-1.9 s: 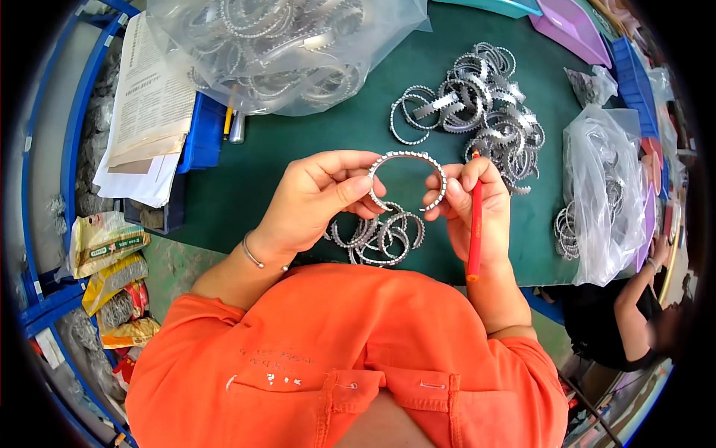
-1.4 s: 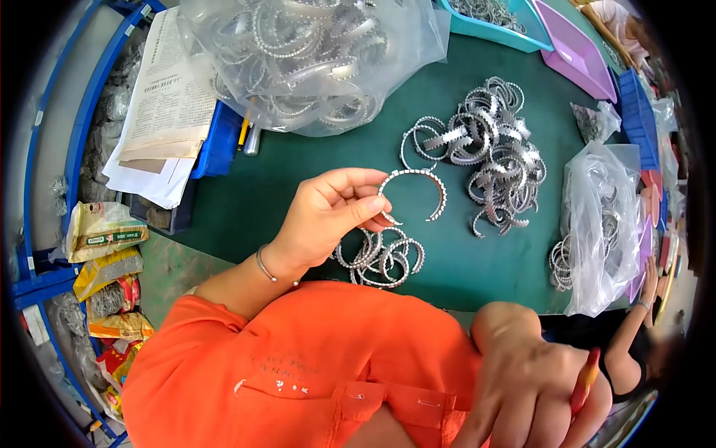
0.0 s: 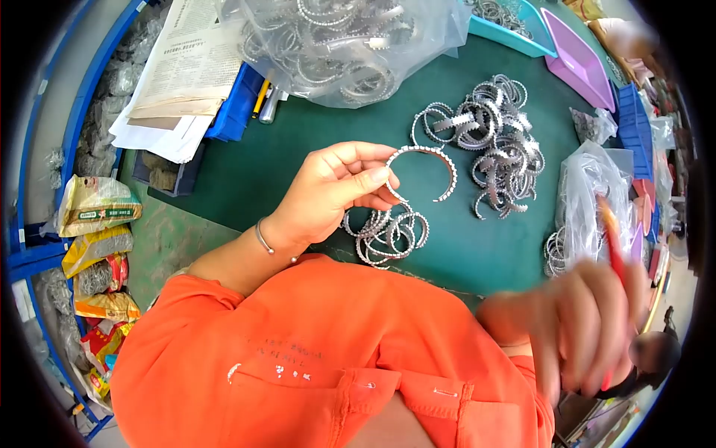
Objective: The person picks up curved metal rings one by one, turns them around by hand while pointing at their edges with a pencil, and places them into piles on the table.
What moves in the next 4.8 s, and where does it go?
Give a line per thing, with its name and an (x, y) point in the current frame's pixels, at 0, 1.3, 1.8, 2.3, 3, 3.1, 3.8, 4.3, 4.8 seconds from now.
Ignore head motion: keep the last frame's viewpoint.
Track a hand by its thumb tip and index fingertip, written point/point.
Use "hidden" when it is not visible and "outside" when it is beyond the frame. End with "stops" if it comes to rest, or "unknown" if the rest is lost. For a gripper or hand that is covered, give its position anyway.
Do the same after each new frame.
red pencil: (615, 280) (479, 249) (481, 239) (496, 266) (467, 249) (465, 244) (491, 224) (491, 223) (473, 226)
toothed silver open ring: (421, 176) (427, 194) (424, 192) (429, 184) (428, 188) (429, 184) (430, 190) (426, 189) (434, 193)
left hand: (381, 171)/(394, 154) (387, 191)/(398, 167) (394, 189)/(399, 170) (391, 192)/(395, 172) (388, 192)/(395, 174) (388, 193)/(395, 175) (397, 196)/(409, 169) (392, 197)/(401, 168) (403, 197)/(412, 176)
right hand: (629, 323)/(631, 322) (454, 220)/(487, 204) (445, 218)/(482, 198) (485, 241)/(473, 220) (432, 212)/(446, 216) (435, 209)/(450, 214) (455, 208)/(483, 194) (458, 205)/(482, 188) (442, 209)/(460, 194)

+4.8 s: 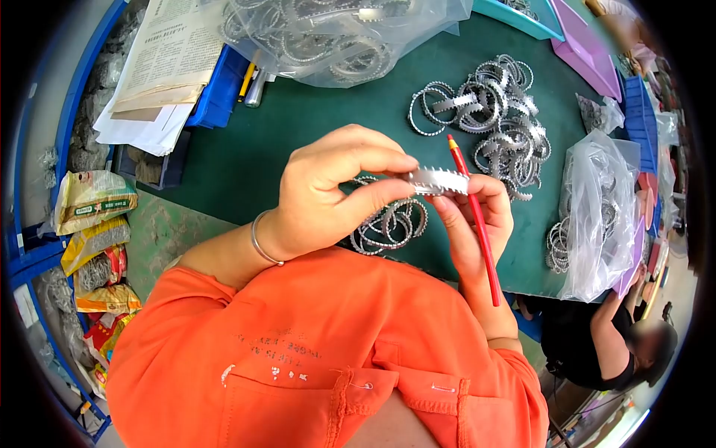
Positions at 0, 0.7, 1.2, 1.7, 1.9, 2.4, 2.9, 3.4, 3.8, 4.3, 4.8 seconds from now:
red pencil: (477, 218) (476, 122) (535, 107) (494, 178) (511, 182) (489, 202) (492, 206) (500, 207) (454, 211) (489, 194) (490, 200)
toothed silver open ring: (434, 183) (365, 205) (364, 198) stops
toothed silver open ring: (454, 103) (460, 100) (500, 66) (432, 172) (423, 161) (417, 152) (424, 166) (430, 171) (420, 166) stops
left hand: (399, 188)/(409, 165) (384, 179)/(386, 166) (386, 175)/(391, 166) (417, 168)/(423, 140) (394, 148)/(404, 138) (383, 143)/(392, 134) (391, 157)/(401, 145) (385, 153)/(402, 151) (409, 168)/(416, 159) (387, 158)/(401, 143) (389, 162)/(405, 142)
right hand: (442, 199)/(463, 183) (476, 102)/(468, 85) (505, 73)/(520, 69) (448, 158)/(459, 148) (483, 145)/(490, 137) (451, 182)/(479, 156) (461, 179)/(480, 163) (469, 178)/(485, 164) (418, 187)/(438, 175) (468, 171)/(472, 158) (463, 176)/(474, 162)

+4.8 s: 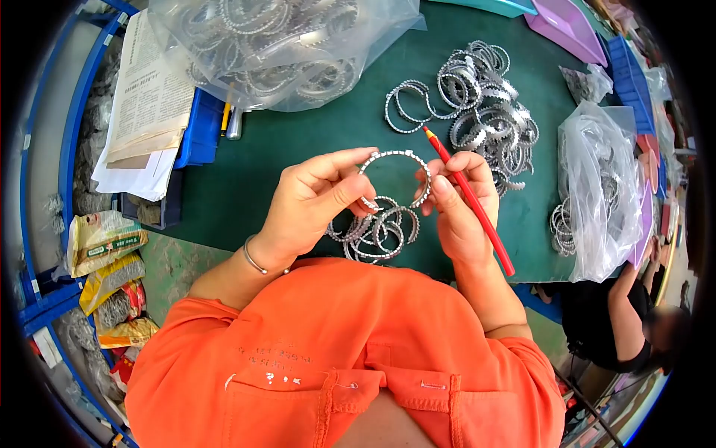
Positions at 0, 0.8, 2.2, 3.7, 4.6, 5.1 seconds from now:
red pencil: (471, 199) (476, 208) (465, 215) (431, 161) (476, 198) (484, 206)
toothed silver open ring: (394, 180) (400, 179) (399, 192) outside hidden hidden
toothed silver open ring: hidden hidden hidden hidden (400, 203) (411, 191)
left hand: (360, 178)/(374, 155) (355, 173)/(370, 170) (369, 224)/(369, 187) outside (371, 183)/(384, 186) (368, 174)/(389, 175)
right hand: (438, 179)/(450, 163) (441, 191)/(463, 173) (433, 196)/(446, 182) (418, 145)/(420, 124) (446, 176)/(449, 169) (446, 180)/(458, 168)

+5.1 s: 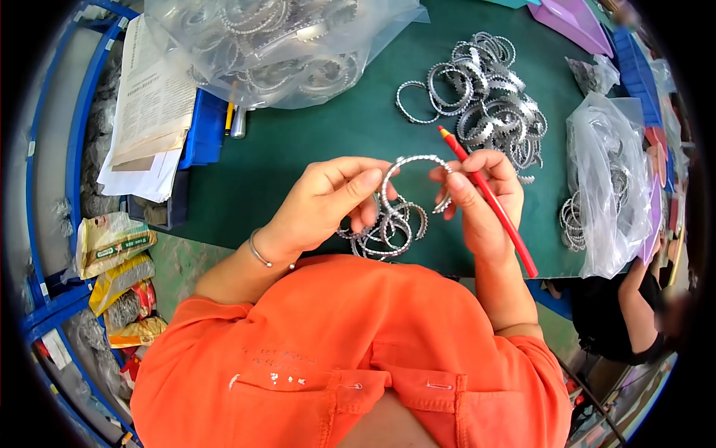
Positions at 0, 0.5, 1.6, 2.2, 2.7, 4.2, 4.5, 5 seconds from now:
red pencil: (492, 200) (494, 199) (485, 186) (483, 189) (480, 191) (485, 213) (469, 204) (480, 196)
toothed silver open ring: (417, 186) (420, 179) (414, 172) (411, 168) (410, 172) (408, 192) (417, 181) hidden
left hand: (373, 170)/(395, 170) (379, 182)/(397, 170) (378, 175)/(393, 157) (371, 171)/(382, 149) (365, 164)/(384, 152) (364, 187)/(359, 149) (374, 195)/(378, 159) outside
right hand: (453, 174)/(466, 162) (458, 171)/(470, 161) (456, 169)/(465, 157) (452, 168)/(457, 158) (451, 173)/(458, 162) (438, 206)/(467, 185) (425, 195)/(447, 164) (449, 167)/(448, 148)

